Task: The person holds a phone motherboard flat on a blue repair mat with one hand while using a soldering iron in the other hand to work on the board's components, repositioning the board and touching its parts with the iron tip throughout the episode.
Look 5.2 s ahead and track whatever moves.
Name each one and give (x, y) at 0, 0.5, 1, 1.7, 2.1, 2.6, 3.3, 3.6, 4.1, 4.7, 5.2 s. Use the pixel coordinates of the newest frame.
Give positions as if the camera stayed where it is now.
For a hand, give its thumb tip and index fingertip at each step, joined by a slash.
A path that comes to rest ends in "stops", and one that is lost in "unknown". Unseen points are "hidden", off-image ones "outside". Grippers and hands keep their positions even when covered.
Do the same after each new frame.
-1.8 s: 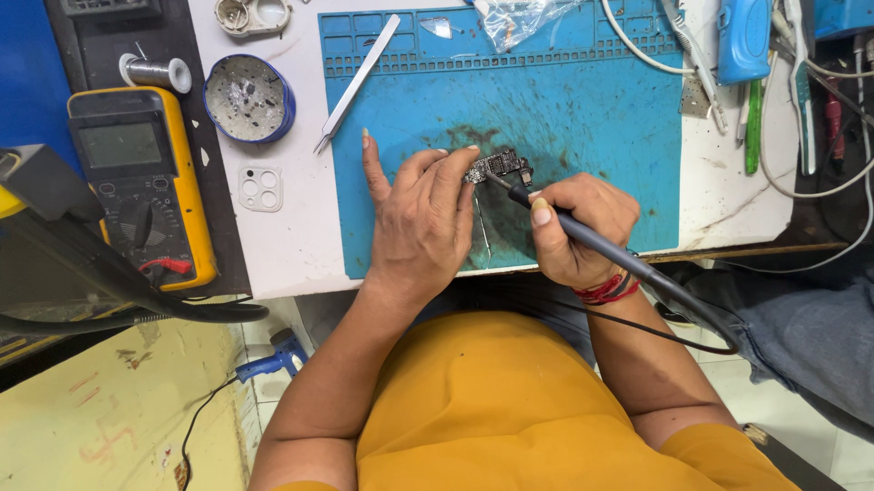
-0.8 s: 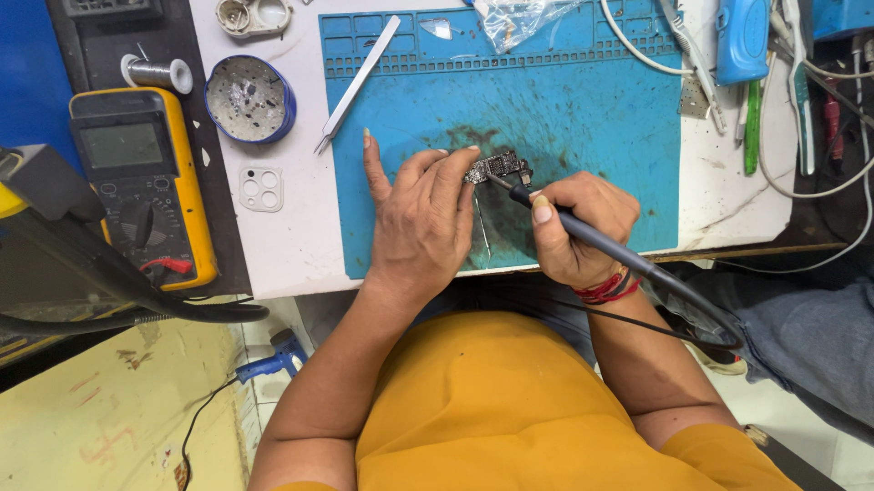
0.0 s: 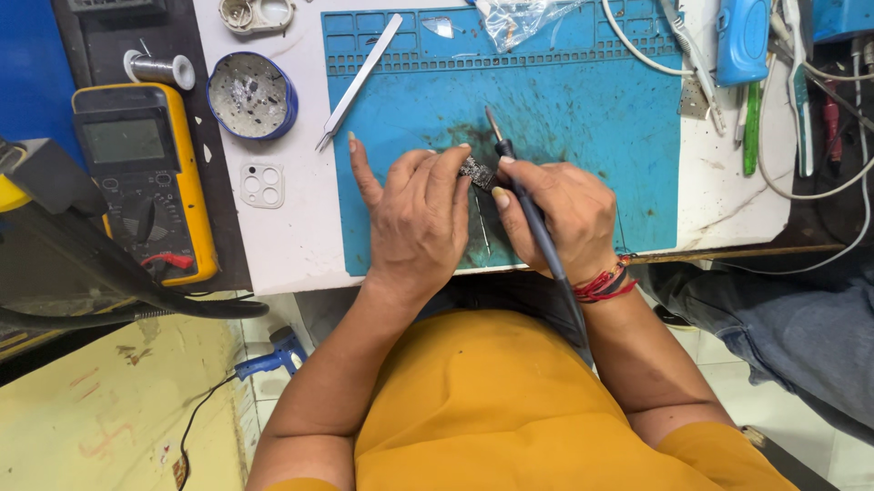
grey corded soldering iron: (533, 215) (589, 228) (578, 239) (581, 239) (579, 238) (580, 239) (579, 238) (582, 237) (583, 236) (575, 240) (567, 246)
left hand: (465, 182)/(461, 147) (503, 218)/(474, 137) stops
right hand: (500, 190)/(506, 162) (548, 199)/(549, 196) (532, 209)/(538, 206) (534, 208)/(541, 207) (531, 206)/(539, 205) (531, 207)/(539, 206) (532, 207)/(539, 206) (533, 206)/(541, 205) (536, 204)/(540, 204) (529, 207)/(537, 206) (525, 213)/(532, 210)

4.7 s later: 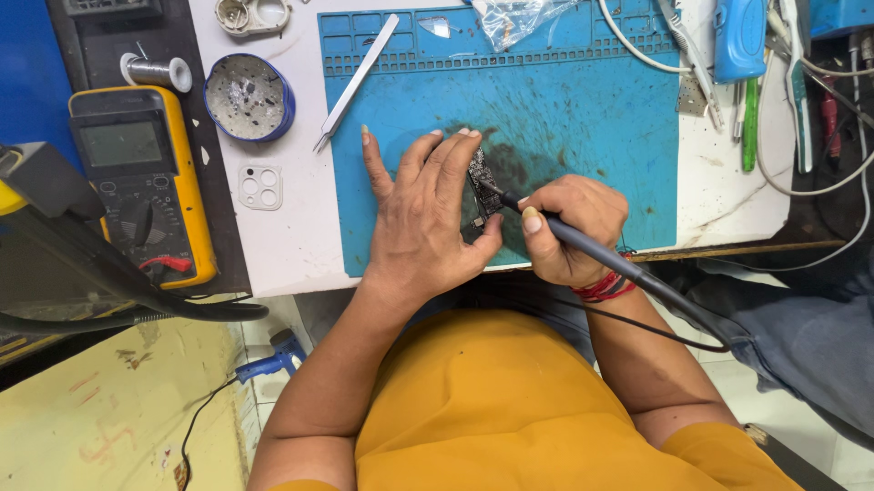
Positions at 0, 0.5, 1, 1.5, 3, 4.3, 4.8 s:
grey corded soldering iron: (575, 239) (567, 244) (585, 217) (574, 241) stops
right hand: (528, 206)/(535, 205) (524, 212)/(531, 209) (541, 198)/(559, 181) (523, 209)/(534, 204) stops

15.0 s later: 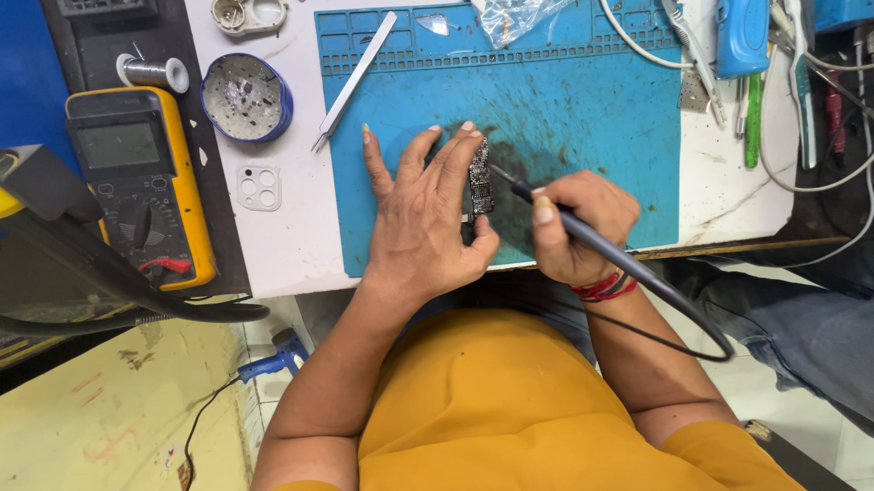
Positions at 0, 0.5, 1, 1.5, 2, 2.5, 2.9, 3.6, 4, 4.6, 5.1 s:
left hand: (482, 223)/(472, 133) (484, 210)/(468, 172) (476, 201)/(461, 180) stops

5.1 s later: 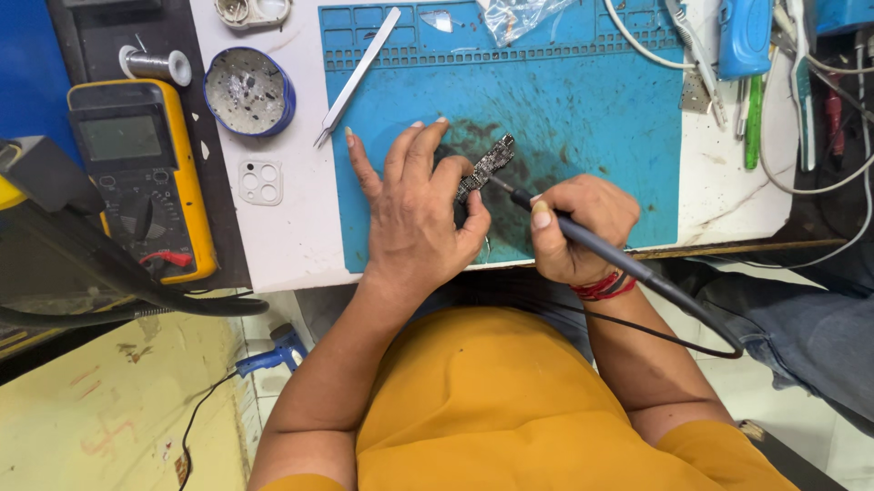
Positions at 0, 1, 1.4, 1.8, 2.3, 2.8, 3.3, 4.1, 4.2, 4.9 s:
grey corded soldering iron: (583, 237) (589, 230) (586, 230) (585, 231) (585, 232) (586, 231) (584, 226) (568, 203) (570, 207) (588, 234)
left hand: (476, 197)/(462, 174) (475, 197)/(463, 174) (476, 197)/(462, 174) (473, 196)/(465, 170) (473, 196)/(466, 170) (474, 196)/(467, 169) (474, 194)/(467, 168) (501, 201)/(460, 147) (500, 200)/(461, 142) (498, 204)/(465, 136)
right hand: (539, 199)/(547, 205) (545, 193)/(552, 200) (543, 192)/(550, 198) (543, 194)/(549, 199) (542, 194)/(549, 199) (541, 192)/(549, 198) (544, 189)/(550, 191) (531, 178)/(547, 159) (531, 180)/(547, 163) (545, 202)/(551, 206)

